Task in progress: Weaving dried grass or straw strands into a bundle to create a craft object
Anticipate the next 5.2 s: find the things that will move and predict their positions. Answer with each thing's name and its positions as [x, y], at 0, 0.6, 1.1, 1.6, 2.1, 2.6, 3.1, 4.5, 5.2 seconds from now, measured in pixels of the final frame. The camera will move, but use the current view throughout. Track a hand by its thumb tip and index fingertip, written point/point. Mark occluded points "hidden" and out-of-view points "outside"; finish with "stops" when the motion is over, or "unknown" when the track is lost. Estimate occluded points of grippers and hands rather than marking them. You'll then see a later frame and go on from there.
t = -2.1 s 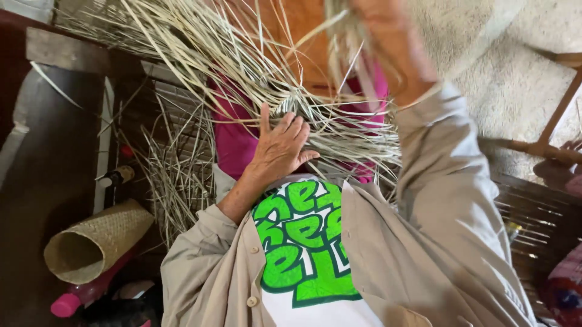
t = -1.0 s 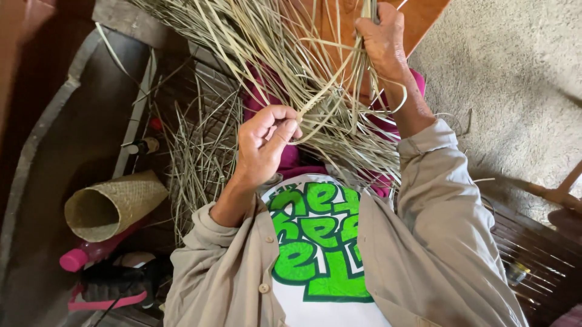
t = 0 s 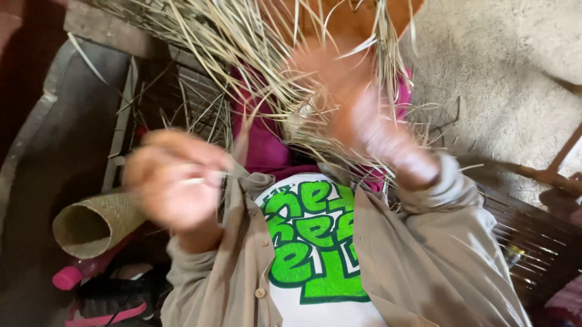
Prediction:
tied bundle of dried straw: [386, 36] [386, 36] [288, 96] [183, 159] [72, 226] [86, 202] [108, 200] [173, 105] [173, 105]
single dried straw strand: [244, 132] [225, 153] [258, 146] [256, 128] [276, 142] [300, 159] stops
single dried straw strand: hidden hidden hidden hidden hidden hidden [231, 157] [157, 99] [281, 127]
left hand: [170, 169]/[171, 177] [155, 124]/[149, 129] [295, 169]/[283, 167] [336, 166]/[331, 163] [304, 180]/[305, 178] [258, 163]/[232, 139] [119, 187]/[94, 189] [57, 159]/[51, 140] [273, 135]/[279, 133]
right hand: [301, 124]/[289, 75] [424, 53]/[422, 61] unknown

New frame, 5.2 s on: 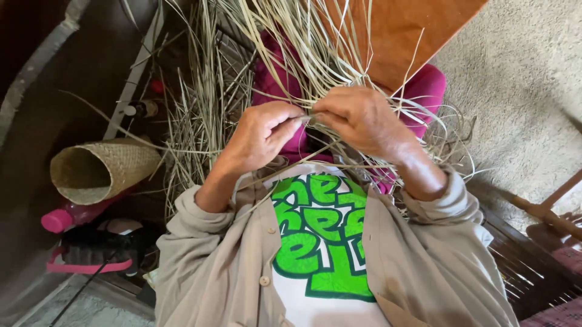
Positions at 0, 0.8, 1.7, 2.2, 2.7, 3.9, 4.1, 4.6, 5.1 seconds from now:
single dried straw strand: [306, 116] [320, 86] [281, 78] [240, 71] [295, 105] [261, 55] [269, 57] [308, 60] [312, 91]
left hand: [297, 122]/[303, 122] [229, 82]/[230, 77] [204, 88]/[204, 85] [55, 79]/[60, 80] [299, 109]/[293, 108] outside outside [333, 111]/[324, 106] [296, 105]/[296, 109]
right hand: [320, 116]/[312, 109] [454, 107]/[453, 108] [383, 75]/[379, 81] [445, 57]/[438, 71] [307, 119]/[301, 107] [421, 145]/[415, 136] [427, 143]/[425, 136] [334, 108]/[330, 108] [386, 99]/[381, 90]

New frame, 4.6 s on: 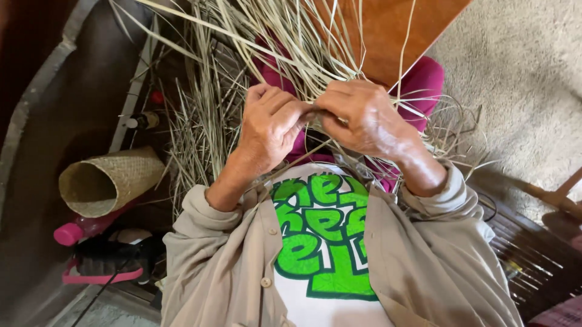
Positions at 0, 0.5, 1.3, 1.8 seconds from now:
partly woven straw piece with loose ends: [336, 84] [336, 84] [327, 97] [319, 94]
single dried straw strand: [291, 65] [300, 95] [310, 94] [300, 80]
left hand: [320, 114]/[311, 109] [287, 110]/[287, 114] [301, 110]/[299, 112] [287, 109]/[286, 106]
right hand: [322, 111]/[317, 111] [372, 97]/[367, 89] [332, 120]/[339, 95] [372, 147]/[385, 105]

